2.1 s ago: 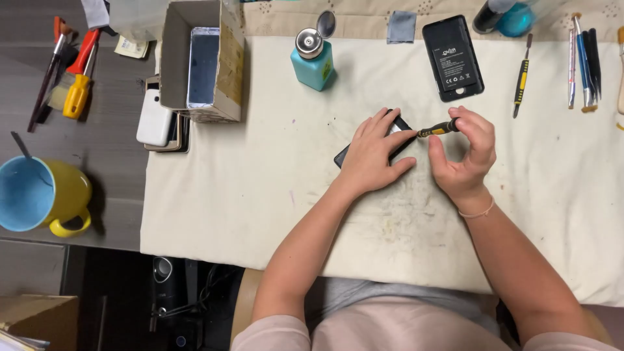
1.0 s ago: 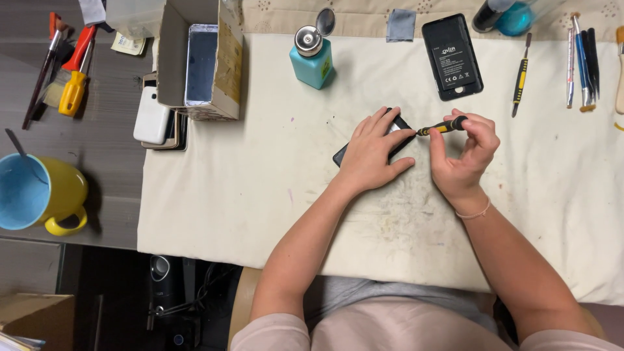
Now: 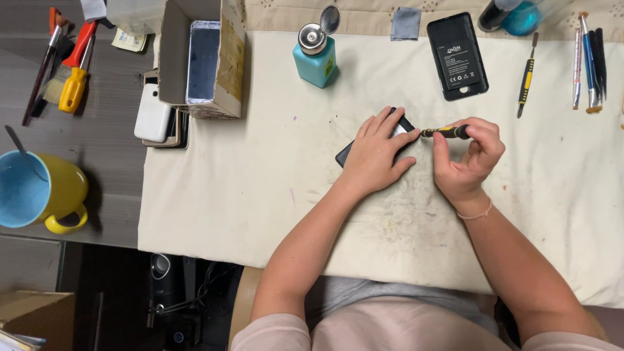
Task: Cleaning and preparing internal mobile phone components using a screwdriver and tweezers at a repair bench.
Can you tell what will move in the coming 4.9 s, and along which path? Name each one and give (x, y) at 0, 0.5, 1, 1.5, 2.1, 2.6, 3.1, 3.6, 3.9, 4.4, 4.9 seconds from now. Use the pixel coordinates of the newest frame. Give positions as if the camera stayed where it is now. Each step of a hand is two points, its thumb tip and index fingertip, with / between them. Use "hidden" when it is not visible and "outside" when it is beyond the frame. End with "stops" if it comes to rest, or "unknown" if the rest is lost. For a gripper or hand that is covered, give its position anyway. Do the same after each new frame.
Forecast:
black and yellow precision screwdriver: (446, 132) (450, 128) (444, 130) (448, 128) (444, 130) (458, 128) (464, 127) (431, 141) stops
right hand: (439, 131)/(470, 131) (449, 130)/(477, 121) (437, 131)/(468, 127) (451, 134)/(474, 124) (433, 130)/(457, 123) (454, 130)/(488, 123) (461, 128)/(495, 121) (425, 143)/(423, 135) (427, 143)/(424, 134) (423, 144)/(427, 134) (422, 141)/(427, 134)

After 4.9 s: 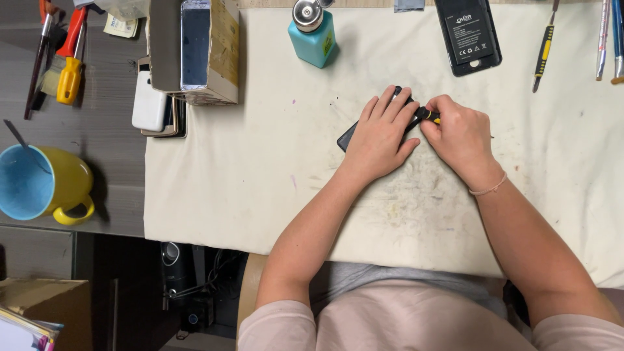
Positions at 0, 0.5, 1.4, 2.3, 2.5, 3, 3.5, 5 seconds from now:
black and yellow precision screwdriver: (433, 117) (434, 117) (440, 136) (475, 128) (487, 122) (485, 101) (458, 112) (461, 99)
left hand: (416, 141)/(416, 104) (417, 142)/(415, 105) (414, 125)/(420, 120) (322, 92)/(323, 98) (326, 98)/(331, 101) (327, 90)/(295, 65) (394, 156)/(373, 108) (397, 141)/(383, 96)
right hand: (428, 120)/(434, 112) (428, 122)/(432, 112) (422, 120)/(426, 120) (465, 118)/(465, 105) (476, 116)/(475, 99) (476, 97)/(482, 87) (435, 109)/(460, 105) (437, 103)/(491, 80)

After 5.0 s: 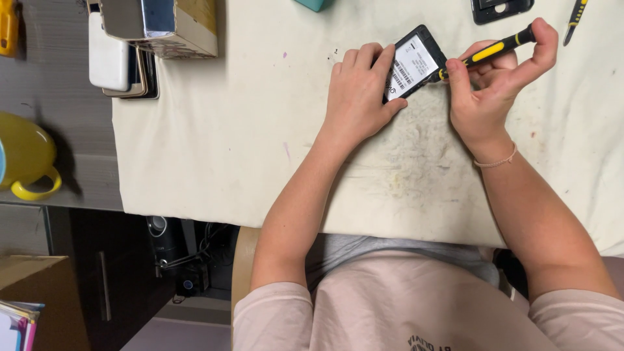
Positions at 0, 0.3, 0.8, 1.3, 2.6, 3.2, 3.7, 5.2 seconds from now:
black and yellow precision screwdriver: (487, 53) (484, 57) (458, 67) (445, 77) (459, 78) (455, 76) (458, 76) (455, 82)
left hand: (404, 104)/(391, 49) (404, 105)/(391, 47) (403, 105)/(392, 47) (405, 106)/(392, 48) (408, 105)/(410, 49) (428, 92)/(428, 76) (425, 90)/(424, 77) (417, 87)/(414, 85)
right hand: (456, 57)/(530, 27) (456, 60)/(523, 32) (442, 68)/(490, 44) (440, 85)/(471, 66) (455, 77)/(498, 59) (442, 80)/(480, 67) (442, 79)/(483, 70) (446, 87)/(484, 82)

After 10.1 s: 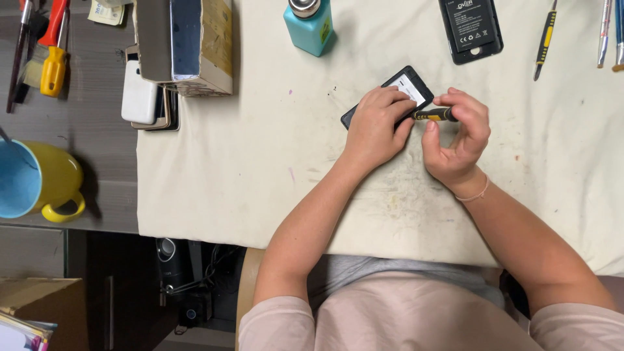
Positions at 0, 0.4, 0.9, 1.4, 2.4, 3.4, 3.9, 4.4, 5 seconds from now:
black and yellow precision screwdriver: (435, 115) (435, 114) (436, 110) (443, 107) (451, 101) (447, 102) (444, 97) (443, 103) (438, 100)
left hand: (411, 121)/(412, 108) (408, 118)/(409, 112) (408, 119)/(407, 113) (403, 128)/(406, 107) (400, 127)/(407, 96) (401, 127)/(407, 92) (404, 128)/(405, 96) (401, 124)/(409, 103) (400, 119)/(403, 123)
right hand: (433, 117)/(456, 107) (422, 115)/(457, 106) (433, 113)/(461, 101) (435, 113)/(466, 107) (448, 110)/(483, 88) (434, 105)/(476, 90) (444, 106)/(473, 81) (431, 104)/(468, 92) (433, 108)/(467, 84)

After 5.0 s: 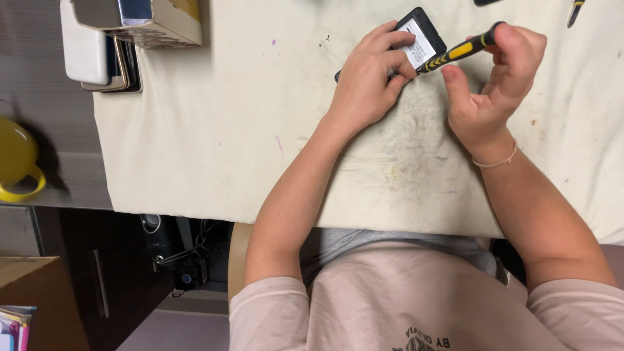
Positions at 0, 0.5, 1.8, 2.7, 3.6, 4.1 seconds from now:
black and yellow precision screwdriver: (460, 51) (470, 53) (454, 54) (458, 56) (452, 43) (430, 46)
left hand: (407, 75)/(411, 80) (407, 78)/(415, 51) (414, 76)/(422, 67) (415, 76)/(414, 75) (414, 76)/(410, 78) (416, 71)/(418, 7)
right hand: (452, 62)/(501, 30) (467, 57)/(513, 37) (458, 25)/(472, 32) (459, 53)/(461, 22) (452, 55)/(475, 7) (427, 56)/(468, 11)

